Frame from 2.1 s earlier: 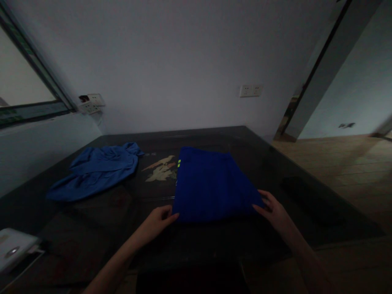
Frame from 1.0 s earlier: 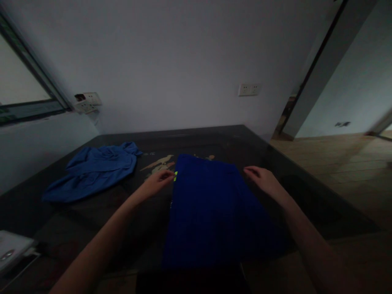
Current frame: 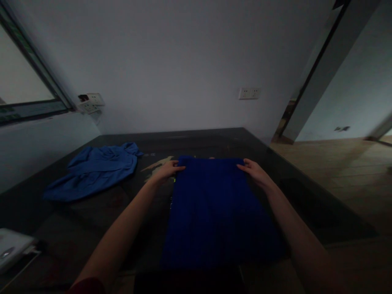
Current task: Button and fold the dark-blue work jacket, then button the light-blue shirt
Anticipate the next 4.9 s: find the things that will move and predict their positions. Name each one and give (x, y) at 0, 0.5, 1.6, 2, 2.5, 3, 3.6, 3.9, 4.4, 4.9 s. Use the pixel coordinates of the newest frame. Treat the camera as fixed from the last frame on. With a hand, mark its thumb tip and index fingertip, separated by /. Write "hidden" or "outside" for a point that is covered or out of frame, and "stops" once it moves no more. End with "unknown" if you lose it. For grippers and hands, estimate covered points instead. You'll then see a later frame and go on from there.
dark-blue work jacket: (214, 210) (212, 185) (208, 190) (208, 190) stops
left hand: (186, 169)/(187, 167) (181, 133)/(181, 130) (183, 156)/(182, 154) (183, 158)/(183, 155) (181, 152)/(181, 149) (189, 165)/(185, 158) (189, 164)/(186, 159) (181, 160)/(179, 154) (169, 201)/(169, 190) (170, 212)/(168, 195)
right hand: (236, 166)/(239, 167) (238, 129)/(237, 127) unknown

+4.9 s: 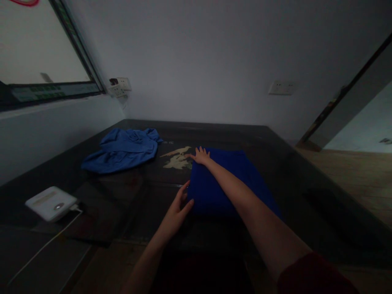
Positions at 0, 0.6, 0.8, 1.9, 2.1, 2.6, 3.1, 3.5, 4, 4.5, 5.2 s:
left hand: (193, 198)/(189, 182) (198, 196)/(197, 184) (197, 200)/(196, 188) (193, 202)/(189, 190) (194, 205)/(189, 188) (189, 215)/(188, 197) (187, 215)/(188, 201) (184, 200)/(188, 189) (210, 207)/(213, 192) (217, 212)/(214, 191) (227, 210)/(229, 192)

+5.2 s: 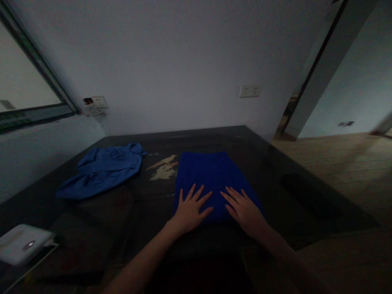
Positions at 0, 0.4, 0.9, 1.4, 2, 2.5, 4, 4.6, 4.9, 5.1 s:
right hand: (226, 206)/(221, 193) (241, 204)/(239, 188) (234, 190)/(232, 177) (222, 199)/(219, 185) (224, 173)/(226, 163) (218, 172)/(219, 163) (224, 198)/(219, 179) (224, 196)/(219, 178) (227, 194)/(222, 176) (229, 196)/(225, 176)

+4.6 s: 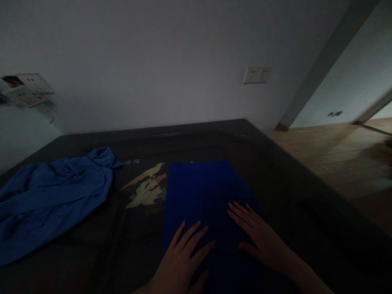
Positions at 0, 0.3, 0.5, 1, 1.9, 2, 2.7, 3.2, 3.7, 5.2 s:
dark-blue work jacket: (207, 215) (207, 215) (207, 215) (207, 215) (211, 218) (210, 219) (214, 221) (211, 222) (229, 205) (276, 164)
left hand: (199, 271)/(216, 243) (195, 252)/(207, 228) (186, 191)/(189, 180) (188, 179)/(189, 168) (213, 168)/(206, 163) (213, 169)/(205, 166) (180, 185)/(181, 174) (165, 197)/(170, 190) (189, 190)/(189, 176) (238, 155)/(237, 150)
right hand: (236, 246)/(227, 213) (242, 246)/(233, 214) (246, 250)/(238, 217) (243, 251)/(235, 220) (270, 252)/(275, 247) (269, 253)/(275, 246) (275, 235)/(264, 221) (256, 217)/(248, 216) (269, 197)/(255, 183) (302, 163)/(299, 159)

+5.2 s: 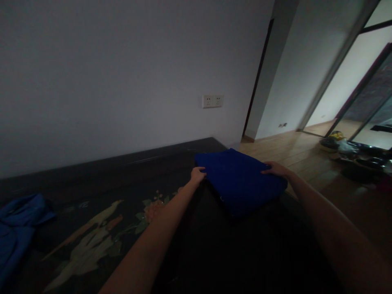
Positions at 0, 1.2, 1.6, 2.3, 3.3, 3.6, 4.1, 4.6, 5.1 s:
left hand: (206, 174)/(205, 168) (255, 205)/(251, 190) (257, 217)/(257, 202) (255, 224)/(252, 203) (251, 221)/(248, 200) (229, 217)/(233, 203) (81, 261)/(101, 236) outside outside
right hand: (261, 172)/(259, 169) (256, 176)/(251, 170) (228, 159)/(229, 156) (210, 160)/(209, 153) (189, 156)/(189, 151) (201, 153)/(197, 151) (167, 222)/(164, 222) (46, 281)/(28, 285) outside

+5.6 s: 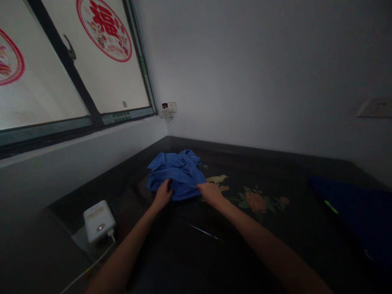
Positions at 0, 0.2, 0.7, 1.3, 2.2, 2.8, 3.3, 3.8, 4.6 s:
light-blue shirt: (176, 174) (190, 182) (242, 225) (240, 229) (269, 236) (240, 254) (240, 252) (238, 246) (235, 250)
left hand: (172, 189)/(173, 180) (196, 202)/(197, 191) (255, 274)/(272, 269) (217, 248)/(226, 220) unknown
right hand: (200, 189)/(198, 190) (228, 203)/(222, 203) (342, 292)/(325, 279) (318, 285)/(289, 251) (360, 260)/(332, 235) (309, 225)/(295, 210) (308, 245)/(301, 237) outside (286, 231)/(282, 212)

